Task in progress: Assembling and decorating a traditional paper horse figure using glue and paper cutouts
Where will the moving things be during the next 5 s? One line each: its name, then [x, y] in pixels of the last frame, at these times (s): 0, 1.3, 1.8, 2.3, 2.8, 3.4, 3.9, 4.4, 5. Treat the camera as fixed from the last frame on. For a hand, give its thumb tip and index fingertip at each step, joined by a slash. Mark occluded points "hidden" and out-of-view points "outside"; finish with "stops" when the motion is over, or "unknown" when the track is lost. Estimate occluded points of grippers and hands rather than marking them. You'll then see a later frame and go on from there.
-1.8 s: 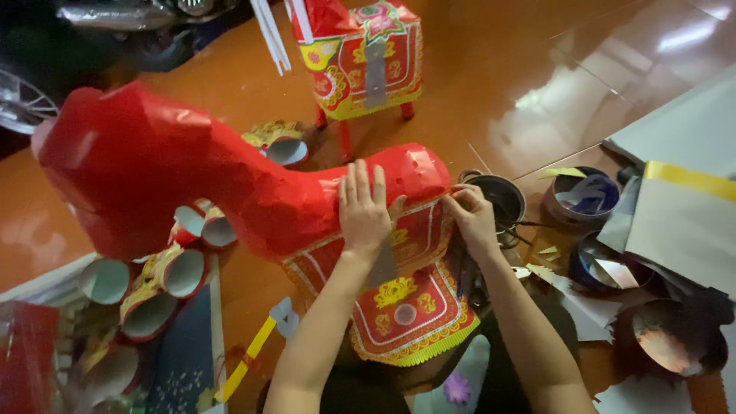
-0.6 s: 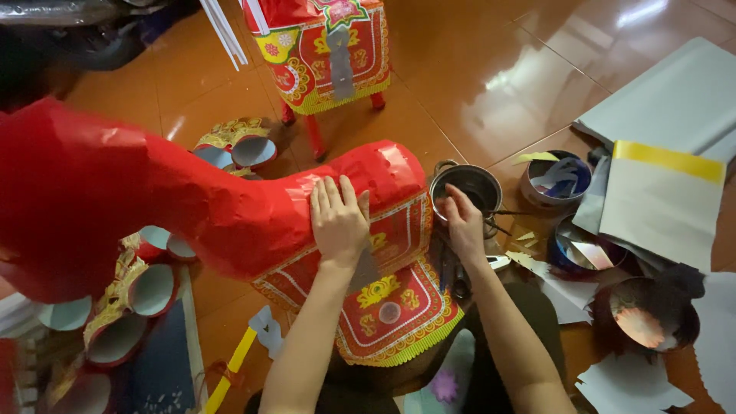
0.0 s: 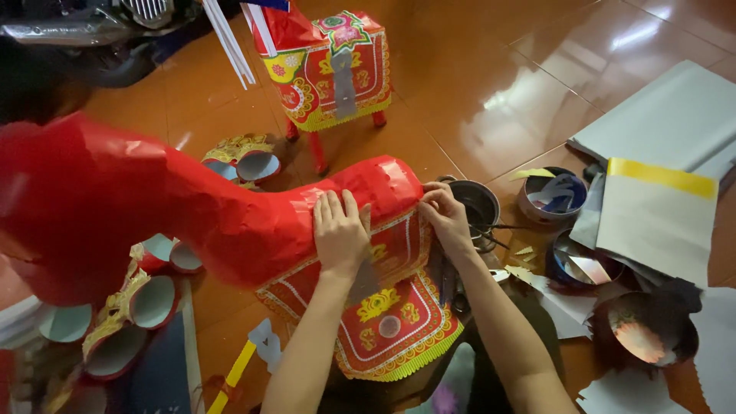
left hand: [370, 206]/[345, 192] [364, 206]/[346, 172] [260, 303]/[180, 283] [266, 293]/[167, 249] [226, 298]/[154, 279] outside outside outside outside
right hand: [418, 204]/[419, 202] [434, 280]/[432, 265] [415, 317]/[414, 301] [414, 323]/[413, 305] [416, 319]/[415, 303] [417, 331]/[414, 314] [411, 334]/[408, 317] [420, 331]/[417, 312] [293, 404]/[279, 381]

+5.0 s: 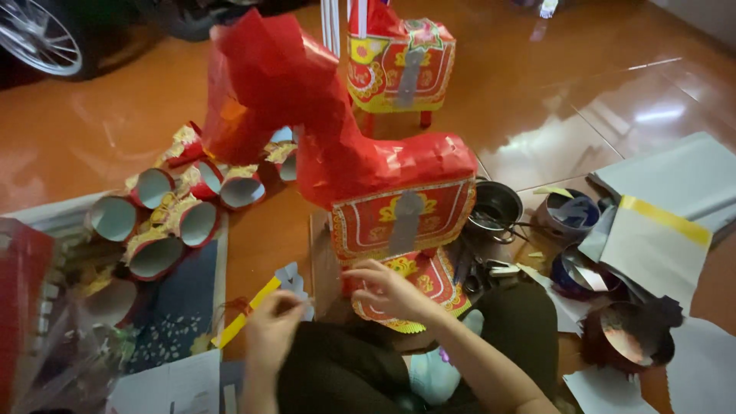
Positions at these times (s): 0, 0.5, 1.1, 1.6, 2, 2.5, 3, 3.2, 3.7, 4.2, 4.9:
long white paper strip: hidden [328, 306] [312, 203] [300, 163] [304, 158] [304, 153] [319, 145] stops
left hand: [305, 303]/[299, 305] [339, 274]/[329, 276] [299, 186]/[269, 168] [287, 113]/[278, 105] [286, 107]/[278, 95] [286, 112]/[276, 97] [372, 285]/[373, 289] [420, 344]/[415, 357] [419, 344]/[413, 354] [412, 338]/[411, 336] [412, 337]/[412, 336]
right hand: [357, 293]/[345, 275] [342, 276]/[339, 275] [299, 142]/[300, 141] [289, 95]/[293, 94] [289, 88]/[303, 84] [314, 91]/[319, 71] [443, 290]/[433, 275] [471, 266]/[471, 250] [481, 255]/[488, 224] [524, 262]/[533, 246] [563, 294]/[561, 294]

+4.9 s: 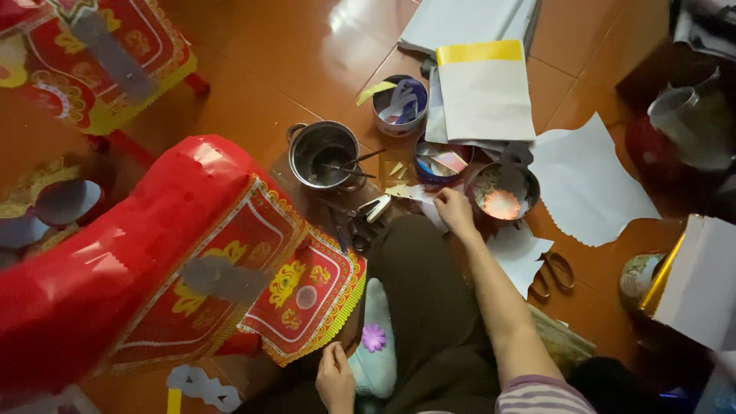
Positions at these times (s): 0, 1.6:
small white paper piece: [435, 209] [348, 257]
left hand: [337, 348]/[338, 343] [348, 318]/[347, 312]
right hand: [436, 198]/[435, 198] [359, 260]/[357, 246]

